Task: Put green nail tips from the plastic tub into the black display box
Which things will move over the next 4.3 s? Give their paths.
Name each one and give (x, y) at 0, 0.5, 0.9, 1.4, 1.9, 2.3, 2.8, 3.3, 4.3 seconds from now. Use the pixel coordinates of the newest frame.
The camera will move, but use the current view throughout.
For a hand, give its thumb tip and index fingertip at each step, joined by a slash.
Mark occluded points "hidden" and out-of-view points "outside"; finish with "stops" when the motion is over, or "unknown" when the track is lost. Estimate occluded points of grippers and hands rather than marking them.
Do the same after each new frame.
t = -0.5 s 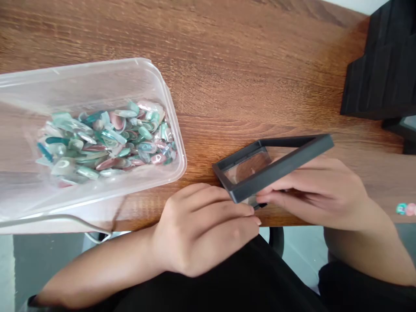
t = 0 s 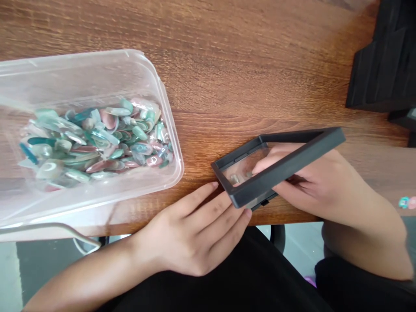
black hinged display box: (263, 170) (273, 171) (273, 169) (272, 168) (273, 169) (272, 167) stops
left hand: (230, 231)/(250, 215) (227, 221)/(243, 210) (227, 216)/(244, 209) (234, 215)/(249, 198) (238, 213)/(244, 190) (240, 212)/(246, 183) (237, 211)/(244, 188) (238, 210)/(243, 186) (233, 207)/(236, 192)
right hand: (264, 174)/(259, 178) (265, 170)/(264, 177) (265, 175)/(257, 173) (268, 171)/(261, 178) (269, 171)/(261, 179) (269, 170)/(261, 177) (260, 172)/(246, 177) (259, 173)/(252, 181) (270, 167)/(265, 179)

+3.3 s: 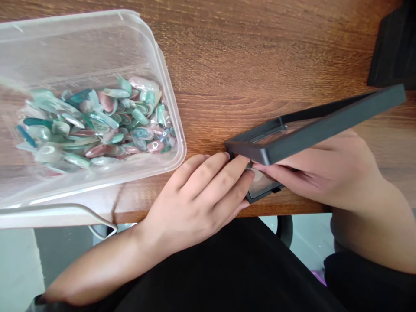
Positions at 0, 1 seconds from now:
left hand: (244, 198)/(250, 173) (239, 195)/(242, 180)
right hand: (267, 159)/(259, 169) (280, 152)/(274, 165)

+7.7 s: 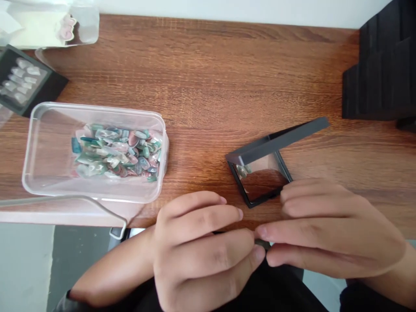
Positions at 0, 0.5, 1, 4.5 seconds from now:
green nail tip: (262, 244) (268, 254) (269, 171) hidden
right hand: (273, 256)/(261, 238) (266, 271)/(252, 248) (269, 175)/(271, 167) unknown

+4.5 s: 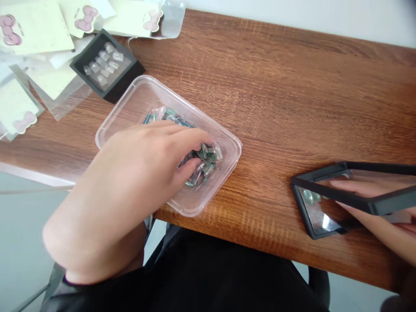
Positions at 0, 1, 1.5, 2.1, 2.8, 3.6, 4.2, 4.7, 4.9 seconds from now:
green nail tip: hidden hidden hidden (354, 287) (345, 263) (334, 254) (334, 257) (336, 261) (332, 257)

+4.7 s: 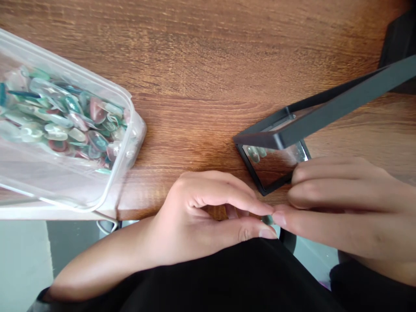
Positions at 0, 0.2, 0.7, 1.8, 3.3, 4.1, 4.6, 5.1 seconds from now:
green nail tip: (268, 220) (267, 216) (277, 221) (271, 243) hidden hidden hidden hidden
left hand: (277, 244)/(278, 223) (275, 238)/(279, 217) (282, 254)/(282, 223) (278, 280)/(268, 262) (277, 265)/(269, 246) (280, 262)/(269, 239) (269, 258)/(261, 239) (252, 239)/(271, 238)
right hand: (277, 203)/(292, 230) (288, 194)/(297, 222) (286, 208)/(296, 233) (278, 250)/(275, 245) (272, 246)/(270, 237) unknown

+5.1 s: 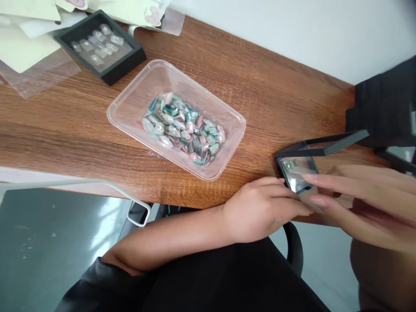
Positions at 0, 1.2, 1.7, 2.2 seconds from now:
left hand: (299, 213)/(311, 214) (305, 206)/(317, 202) unknown
right hand: (316, 196)/(304, 180) (314, 197)/(310, 187) (313, 210)/(303, 191) (316, 194)/(310, 180)

